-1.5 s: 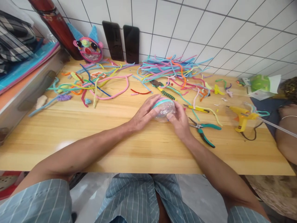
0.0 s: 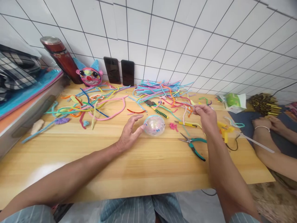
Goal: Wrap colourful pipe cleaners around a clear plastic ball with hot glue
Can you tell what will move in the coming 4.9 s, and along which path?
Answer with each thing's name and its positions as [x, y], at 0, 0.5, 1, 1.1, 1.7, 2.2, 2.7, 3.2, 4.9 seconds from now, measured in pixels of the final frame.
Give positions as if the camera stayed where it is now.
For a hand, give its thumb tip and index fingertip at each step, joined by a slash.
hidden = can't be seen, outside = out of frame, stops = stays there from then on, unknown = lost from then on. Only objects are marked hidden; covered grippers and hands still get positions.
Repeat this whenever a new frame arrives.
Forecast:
bundle of mostly blue and purple pipe cleaners: [158, 90] [158, 90] [158, 90] [158, 90] [158, 90] [158, 89] [157, 91] [162, 73] [153, 91]
left hand: [145, 126]/[143, 118] [144, 122]/[142, 129] [146, 124]/[141, 132] stops
right hand: [195, 107]/[194, 107] [196, 92]/[193, 95] [195, 92]/[193, 93] [193, 95]/[191, 95] [178, 102]/[179, 103] [171, 94]/[171, 86] [172, 95]/[170, 92] [175, 83]/[175, 85] [166, 95]/[166, 97]

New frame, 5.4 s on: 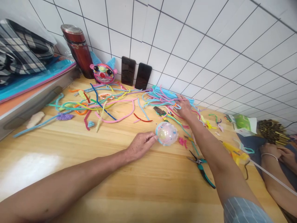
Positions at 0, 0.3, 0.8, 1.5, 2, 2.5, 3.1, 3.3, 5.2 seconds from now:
lavender pipe cleaner: [138, 92] [138, 92] [138, 92] [138, 92] [138, 92] [138, 92] [137, 90] [138, 85] hidden
left hand: [157, 137]/[150, 144] [157, 137]/[150, 144] [157, 137]/[149, 144] [158, 137]/[149, 144] [158, 137]/[150, 143] [154, 125]/[152, 133] [132, 92]/[132, 90] [133, 85]/[133, 85] [163, 106]/[164, 106]
right hand: [173, 105]/[171, 100] [174, 107]/[173, 101] [176, 103]/[176, 105] [185, 108]/[183, 109] [179, 104]/[181, 100] unknown

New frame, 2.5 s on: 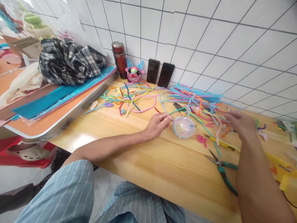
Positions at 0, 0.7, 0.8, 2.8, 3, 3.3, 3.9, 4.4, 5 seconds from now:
left hand: [172, 116]/[170, 123] [155, 89]/[155, 88] [156, 83]/[156, 83] [184, 103]/[185, 104] unknown

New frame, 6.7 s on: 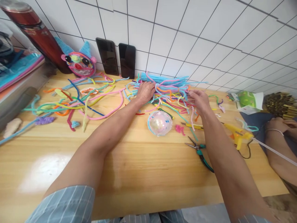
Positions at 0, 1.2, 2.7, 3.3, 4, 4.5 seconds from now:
left hand: [155, 87]/[156, 89] [155, 87]/[155, 90] [159, 94]/[160, 95] [157, 94]/[160, 93] [159, 94]/[159, 96] [160, 96]/[158, 99]
right hand: [187, 92]/[189, 92] [185, 92]/[186, 95] [183, 93]/[183, 93] [181, 98]/[182, 95] [187, 98]/[186, 100] [182, 103]/[183, 102]

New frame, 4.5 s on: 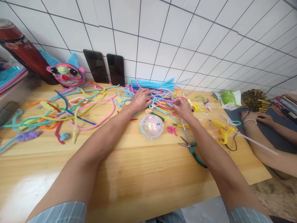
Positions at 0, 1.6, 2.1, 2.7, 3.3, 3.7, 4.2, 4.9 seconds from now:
bunch of hot pink pipe cleaners: [168, 105] [181, 99] [181, 100] [230, 59] [170, 97] [168, 97] [208, 81] [163, 107]
left hand: [151, 100]/[149, 103] [149, 97]/[149, 100] [148, 96]/[148, 98] [144, 94]/[144, 96] stops
right hand: [172, 105]/[173, 104] [184, 102]/[182, 103] [191, 99]/[189, 103] [217, 97]/[210, 97] [182, 102]/[180, 103] [179, 101]/[178, 101] [198, 93]/[198, 94] [166, 107]/[167, 107]

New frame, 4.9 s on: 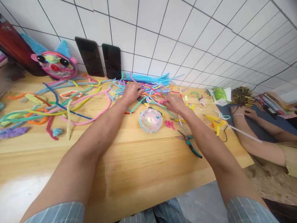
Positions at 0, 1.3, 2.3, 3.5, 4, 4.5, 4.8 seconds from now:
clear plastic ball: [151, 121] [151, 121] [150, 119] [154, 141] [159, 148] [155, 141] [154, 137]
yellow hot glue gun: [217, 123] [217, 123] [217, 123] [217, 123] [217, 123] [234, 116] [221, 111]
bunch of hot pink pipe cleaners: [161, 102] [219, 72] [172, 126] [170, 121] stops
left hand: [143, 90]/[141, 93] [143, 88]/[142, 90] [155, 124]/[142, 107] [155, 153]/[151, 127] [159, 162]/[163, 137] [159, 158]/[154, 128] [152, 139]/[150, 124]
right hand: [164, 102]/[164, 103] [209, 76]/[207, 83] [170, 116]/[171, 109] [206, 138]/[206, 136] [209, 123]/[215, 127] [218, 120]/[222, 120] [208, 115]/[209, 113]

